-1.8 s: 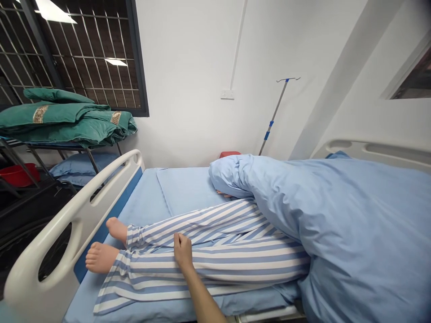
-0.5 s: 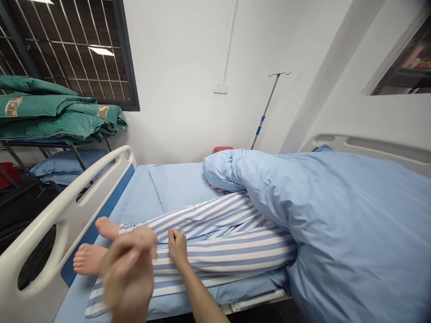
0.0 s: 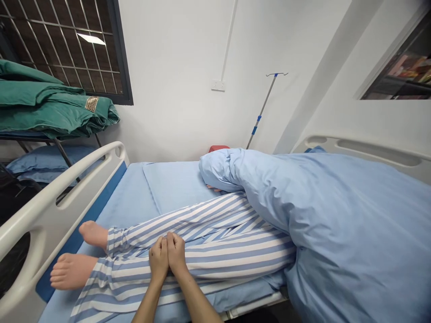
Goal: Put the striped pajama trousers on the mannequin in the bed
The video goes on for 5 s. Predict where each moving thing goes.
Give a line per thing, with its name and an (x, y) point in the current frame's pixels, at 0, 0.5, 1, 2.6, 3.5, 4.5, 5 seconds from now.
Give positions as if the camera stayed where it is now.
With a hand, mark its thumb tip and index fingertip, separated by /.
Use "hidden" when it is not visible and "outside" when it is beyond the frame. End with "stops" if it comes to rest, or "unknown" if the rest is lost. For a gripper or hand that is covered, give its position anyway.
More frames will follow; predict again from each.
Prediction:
left hand: (164, 239)/(166, 249) (167, 240)/(171, 245) (167, 239)/(170, 243) (174, 233)/(178, 241) (181, 231)/(185, 238) (185, 232)/(188, 241) (186, 233)/(189, 238)
right hand: (169, 234)/(169, 246) (168, 224)/(171, 238) (173, 236)/(169, 247) (179, 225)/(177, 238) (186, 228)/(180, 238) (191, 226)/(185, 238) (194, 228)/(188, 239)

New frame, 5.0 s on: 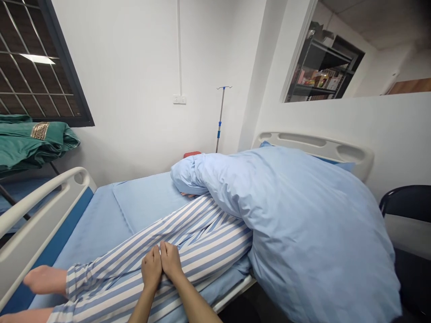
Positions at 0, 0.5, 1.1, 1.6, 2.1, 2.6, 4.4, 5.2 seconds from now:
left hand: (157, 246)/(162, 251) (161, 246)/(164, 252) (167, 241)/(169, 250) (164, 242)/(169, 248) (168, 244)/(172, 248) (175, 225)/(179, 233) (190, 229)/(191, 240) (188, 235)/(193, 241)
right hand: (163, 239)/(159, 252) (165, 239)/(160, 251) (168, 237)/(164, 238) (166, 232)/(163, 244) (173, 238)/(170, 248) (180, 232)/(176, 244) (190, 229)/(186, 240) (191, 228)/(189, 241)

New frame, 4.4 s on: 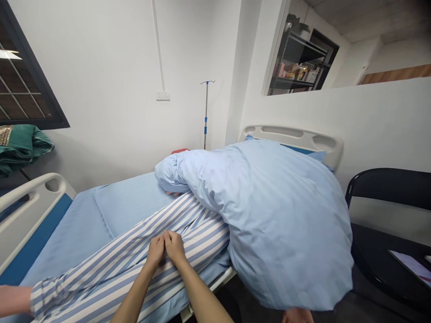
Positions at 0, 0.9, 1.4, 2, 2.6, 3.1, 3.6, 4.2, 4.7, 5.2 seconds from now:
left hand: (167, 230)/(168, 241) (166, 236)/(172, 242) (168, 237)/(172, 238) (171, 229)/(176, 234) (178, 232)/(183, 237) (179, 233)/(183, 234) (180, 235)/(184, 234) (191, 212)/(190, 225) (188, 226)/(193, 232) (187, 226)/(193, 231)
right hand: (167, 230)/(163, 241) (168, 229)/(167, 242) (172, 232)/(173, 243) (175, 228)/(174, 241) (181, 224)/(183, 236) (179, 224)/(181, 237) (183, 225)/(183, 236) (194, 216)/(190, 230) (193, 217)/(194, 229) (186, 215)/(186, 227)

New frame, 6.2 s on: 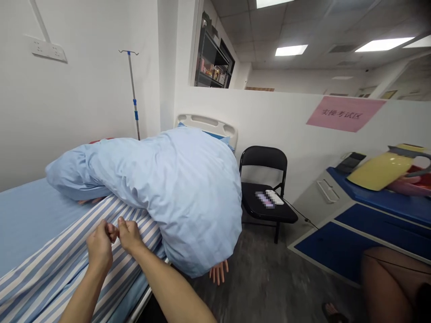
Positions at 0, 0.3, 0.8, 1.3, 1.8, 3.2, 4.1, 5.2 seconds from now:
left hand: (109, 224)/(113, 237) (116, 238)/(122, 245) (116, 239)/(123, 246) (109, 244)/(113, 258) outside outside unknown
right hand: (121, 217)/(117, 236) (118, 221)/(119, 237) (109, 221)/(113, 233) (118, 227)/(121, 235) (114, 231)/(118, 242) unknown

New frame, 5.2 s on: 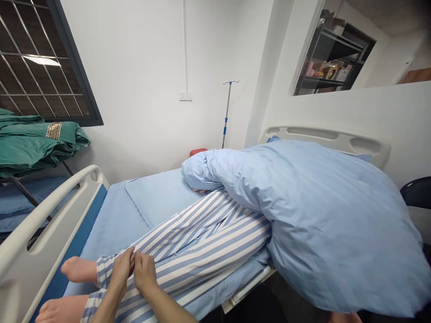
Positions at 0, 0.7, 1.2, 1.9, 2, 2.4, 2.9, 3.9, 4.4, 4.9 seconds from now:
right hand: (140, 250)/(130, 263) (141, 250)/(134, 265) (147, 251)/(142, 263) (155, 241)/(152, 258) (154, 243)/(153, 258) (154, 245)/(148, 259) (162, 248)/(161, 258) (170, 241)/(167, 253) (169, 238)/(170, 253) (177, 241)/(176, 253)

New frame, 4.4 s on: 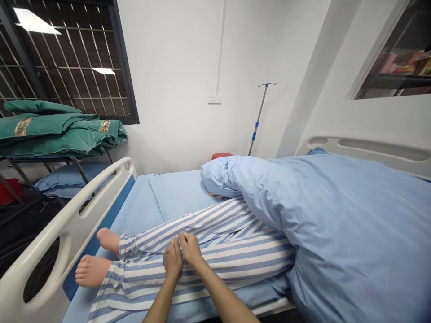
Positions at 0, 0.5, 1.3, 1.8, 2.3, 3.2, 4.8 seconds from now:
left hand: (176, 242)/(180, 241) (181, 244)/(182, 245) (188, 240)/(190, 245) (189, 239)/(191, 249) (194, 238)/(195, 248) (204, 238)/(206, 246) (218, 236)/(219, 237)
right hand: (179, 233)/(178, 247) (186, 237)/(183, 249) (191, 235)/(190, 246) (198, 231)/(196, 243) (205, 233)/(201, 245) (208, 231)/(209, 243) (224, 228)/(226, 240)

